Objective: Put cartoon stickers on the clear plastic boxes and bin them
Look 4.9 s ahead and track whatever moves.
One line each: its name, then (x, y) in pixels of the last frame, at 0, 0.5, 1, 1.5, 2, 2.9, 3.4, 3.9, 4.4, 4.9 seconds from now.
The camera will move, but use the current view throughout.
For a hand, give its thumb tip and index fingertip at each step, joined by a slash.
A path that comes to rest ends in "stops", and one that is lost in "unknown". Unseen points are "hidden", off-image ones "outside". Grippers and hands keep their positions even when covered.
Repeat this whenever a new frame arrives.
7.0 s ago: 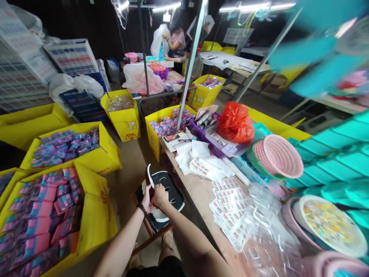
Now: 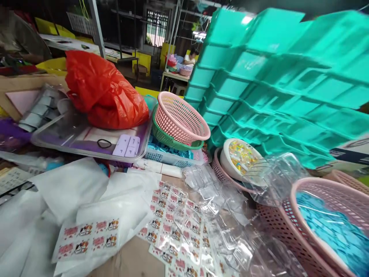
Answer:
folded cartoon sticker sheet: (89, 239) (89, 239) (89, 239) (89, 239) (89, 239) (35, 275) outside outside hidden outside

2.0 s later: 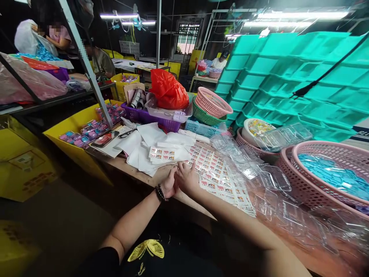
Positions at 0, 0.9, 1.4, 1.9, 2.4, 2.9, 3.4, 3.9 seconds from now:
folded cartoon sticker sheet: (163, 155) (157, 152) (183, 172) (208, 207) (190, 219) (183, 226) (150, 193) (170, 204)
small clear plastic box: hidden (181, 172) (181, 172) (181, 172) (181, 172) (181, 172) (181, 172) (189, 179)
cartoon sticker: hidden hidden hidden hidden hidden (219, 186) (206, 169) (223, 183)
left hand: (177, 165)/(188, 174) (151, 151)/(148, 153) (169, 169)/(165, 167) (211, 213)/(207, 190) (197, 207)/(188, 207) (179, 211)/(176, 211) (173, 173)/(181, 188) (186, 182)/(187, 176)
right hand: (178, 173)/(174, 170) (167, 148)/(173, 141) (200, 172)/(197, 154) (218, 202)/(221, 203) (207, 207)/(203, 206) (215, 191)/(212, 183) (199, 173)/(210, 161) (219, 185)/(218, 183)

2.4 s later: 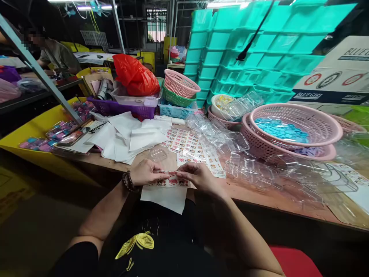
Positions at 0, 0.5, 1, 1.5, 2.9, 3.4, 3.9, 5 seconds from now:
folded cartoon sticker sheet: (165, 189) (162, 198) (128, 178) (148, 182) (151, 189) (151, 189) (151, 190) (151, 177)
small clear plastic box: (159, 155) (159, 155) (159, 155) (165, 157) (162, 156) (161, 156) (161, 156) (150, 142)
cartoon sticker: hidden (187, 155) (179, 146) (189, 151) (162, 159) (162, 160) (161, 161) (151, 143)
left hand: (170, 177)/(164, 180) (156, 185)/(156, 188) (149, 154)/(160, 167) (159, 158)/(163, 154) (158, 162)/(157, 151) (158, 162)/(157, 152) (160, 162)/(156, 152) (151, 155)/(149, 155)
right hand: (176, 173)/(176, 174) (184, 159)/(181, 153) (174, 149)/(182, 136) (185, 152)/(185, 151) (162, 153)/(166, 158) (162, 153)/(166, 159) (162, 154)/(166, 160) (149, 140)/(152, 129)

